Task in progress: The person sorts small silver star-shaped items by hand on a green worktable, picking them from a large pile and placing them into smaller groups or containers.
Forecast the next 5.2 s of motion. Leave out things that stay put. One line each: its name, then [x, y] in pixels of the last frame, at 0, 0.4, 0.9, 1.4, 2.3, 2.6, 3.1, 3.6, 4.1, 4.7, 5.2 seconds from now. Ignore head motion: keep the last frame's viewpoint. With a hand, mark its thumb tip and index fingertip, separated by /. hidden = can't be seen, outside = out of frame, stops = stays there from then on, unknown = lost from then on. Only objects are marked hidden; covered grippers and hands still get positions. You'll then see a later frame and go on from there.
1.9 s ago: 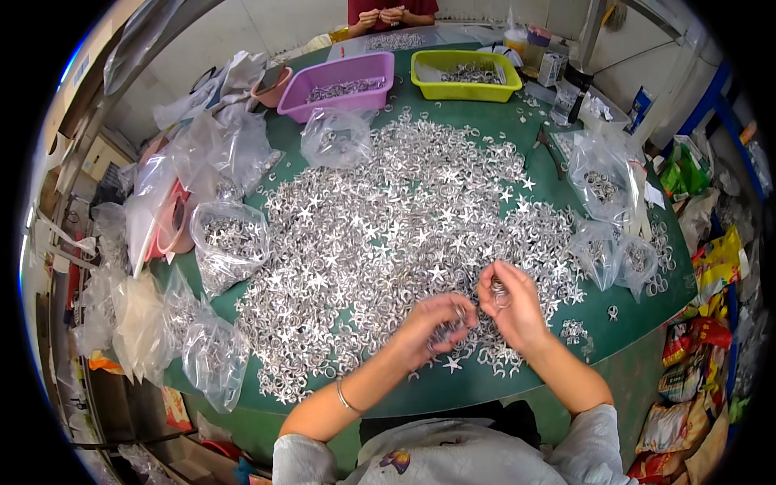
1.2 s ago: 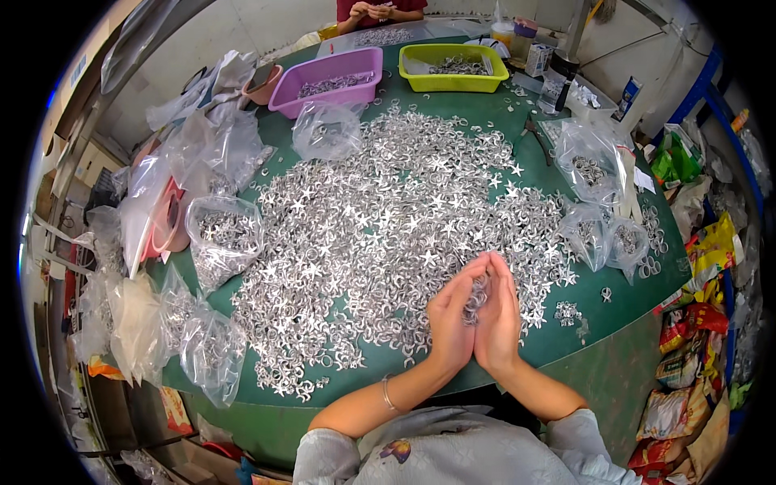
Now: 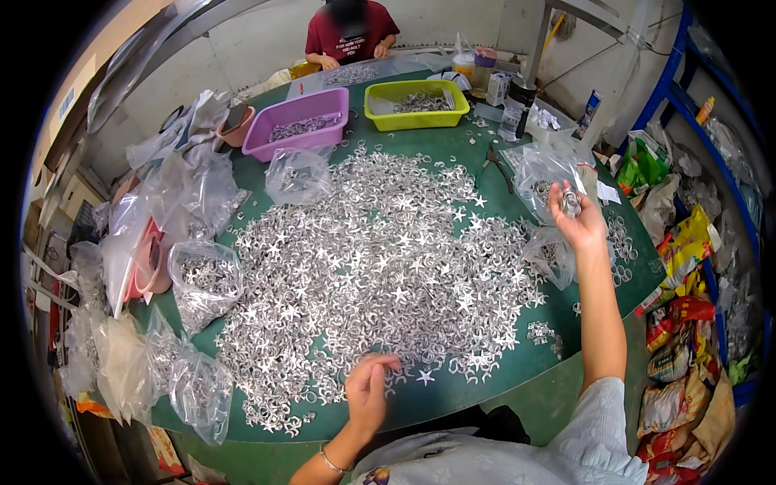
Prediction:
handful of small silver pieces: [570, 202] [562, 192] [548, 190] [548, 190] hidden hidden hidden hidden hidden hidden hidden
left hand: [379, 364]/[394, 359] [379, 367]/[393, 361] [374, 369]/[387, 363] outside [303, 428]/[299, 406] [354, 391]/[343, 370] [293, 371]/[294, 365] [327, 404]/[317, 391] [338, 401]/[343, 393] [225, 402]/[221, 395] [282, 356]/[254, 345]
right hand: [570, 194]/[560, 183] [575, 188]/[561, 177] [567, 182]/[562, 180] [568, 222]/[560, 204] [395, 385]/[385, 347] [382, 367]/[369, 332] [385, 290]/[387, 273] [351, 366]/[345, 362] [358, 396]/[347, 394] [360, 395]/[352, 394] [349, 338]/[343, 300]

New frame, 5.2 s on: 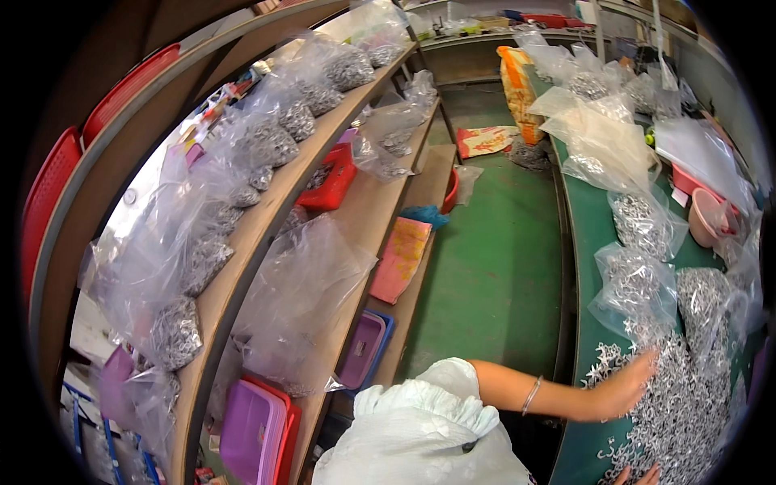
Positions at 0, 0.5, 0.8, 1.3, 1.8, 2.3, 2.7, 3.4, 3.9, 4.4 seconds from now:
left hand: [635, 388]/[653, 362] [607, 469]/[613, 459] [625, 443]/[643, 419] [588, 465]/[603, 458] [595, 452]/[617, 447] [636, 393]/[648, 389] [591, 428]/[603, 429] [562, 465]/[583, 469] [561, 460]/[581, 475] [559, 472]/[579, 482]
right hand: [626, 466]/[652, 465] [603, 472]/[616, 465] [607, 471]/[630, 469] [597, 480]/[608, 472] outside outside [582, 477]/[601, 465] outside [557, 482]/[567, 484] outside

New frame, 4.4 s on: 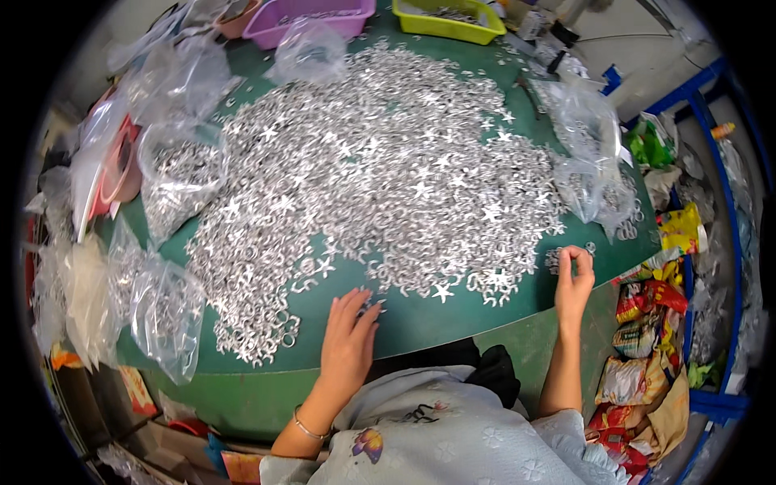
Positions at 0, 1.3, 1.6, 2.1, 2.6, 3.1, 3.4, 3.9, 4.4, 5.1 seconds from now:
small clear bag of silver pieces: [615, 205] [615, 205] [611, 199] [614, 206] [616, 208] [627, 215] stops
left hand: [372, 330]/[378, 303] [354, 317]/[360, 308] [350, 318]/[356, 308] [347, 314]/[352, 308] [345, 315]/[351, 308] [346, 315]/[353, 308] [359, 320]/[361, 308] [369, 313]/[366, 297] [380, 291]/[379, 272] [377, 282]/[380, 267]
right hand: [562, 252]/[562, 253] [630, 207]/[628, 203] [595, 215]/[595, 211] [615, 218]/[616, 214] [610, 222]/[610, 214] [595, 189]/[595, 189] [598, 206]/[599, 198] [409, 302]/[404, 271] [427, 290]/[424, 281] [444, 272]/[444, 266]

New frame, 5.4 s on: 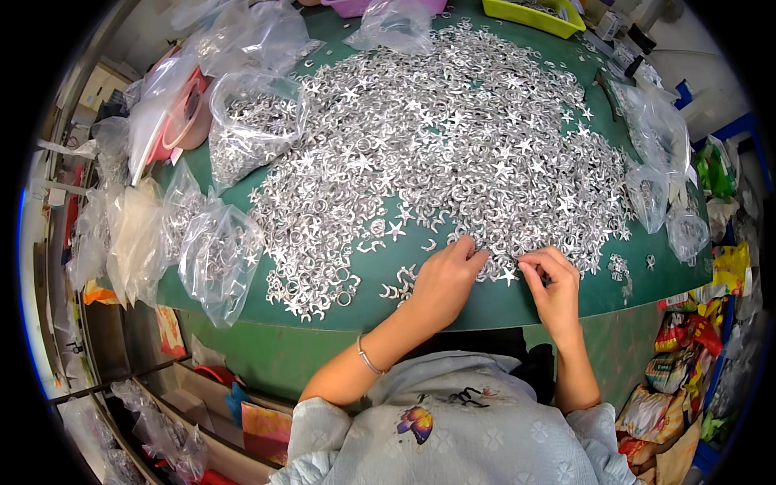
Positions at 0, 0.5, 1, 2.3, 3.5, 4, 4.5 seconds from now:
few small silver charms: hidden hidden [550, 256] [526, 254] hidden hidden [555, 226]
left hand: [475, 266]/[480, 258] [476, 256]/[478, 250] [467, 251]/[466, 245] [504, 263]/[503, 250] [453, 237]/[450, 229] [465, 260]/[467, 250] [454, 248]/[448, 241]
right hand: [521, 266]/[521, 262] [508, 270]/[512, 264] [551, 246]/[544, 244] [527, 255]/[520, 246] [535, 235]/[529, 234] [520, 223]/[523, 219] [542, 217]/[546, 215]

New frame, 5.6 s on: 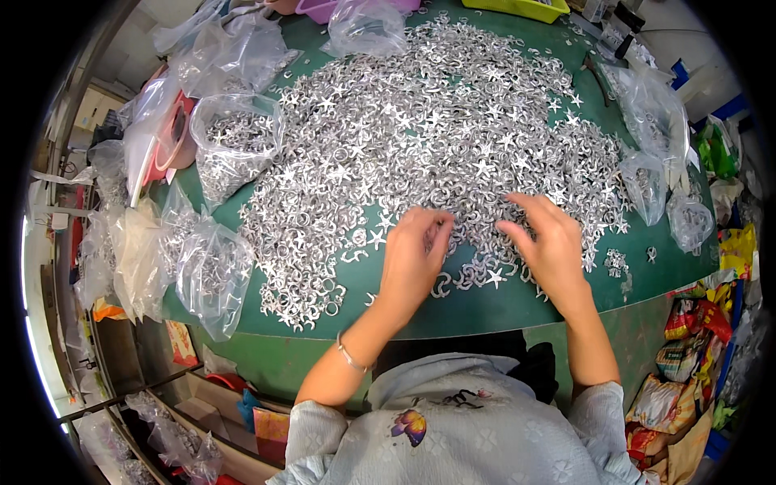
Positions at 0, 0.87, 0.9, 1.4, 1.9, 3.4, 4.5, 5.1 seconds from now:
few small silver charms: hidden hidden hidden hidden hidden [494, 231] [598, 280] [627, 259]
left hand: [451, 230]/[453, 217] [449, 206]/[448, 196] [445, 204]/[444, 195] [448, 208]/[444, 192] [412, 204]/[412, 194] [434, 203]/[455, 196] [436, 168]/[432, 165] [519, 272]/[537, 254]
right hand: [504, 219]/[511, 199] [469, 183]/[473, 171] [470, 184]/[475, 172] [477, 183]/[484, 176] [482, 179]/[482, 174] [511, 199]/[488, 203] [598, 249]/[586, 250] [623, 240]/[620, 241]

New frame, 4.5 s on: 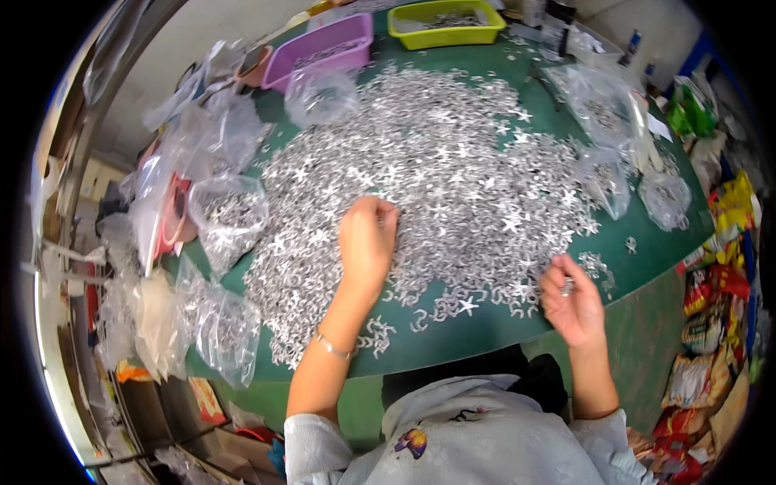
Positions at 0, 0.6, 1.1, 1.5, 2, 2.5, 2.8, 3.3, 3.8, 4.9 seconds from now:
few small silver charms: [567, 286] [601, 256] [594, 256] [589, 256] [589, 256] [589, 256] [589, 256] [589, 256] [589, 256] hidden
small cluster of silver crescents: [377, 336] [377, 336] [385, 336] [391, 337] [397, 336] [387, 344] [395, 342] [399, 338] [400, 332] [384, 326]
left hand: [398, 218]/[393, 216] [486, 297]/[496, 277] [401, 336]/[392, 316] [401, 346]/[396, 325] [393, 353]/[377, 324] [398, 361]/[368, 332] [422, 355]/[392, 322] [393, 334]/[401, 303] [389, 335]/[403, 307] [424, 334]/[430, 319]
right hand: [565, 256]/[553, 260] [595, 239]/[592, 240] [576, 258]/[579, 247] [446, 328]/[442, 294] [439, 353]/[432, 318] [434, 350]/[424, 312] [435, 328]/[424, 300] [437, 334]/[423, 309] [445, 318]/[435, 304] [572, 258]/[572, 251]

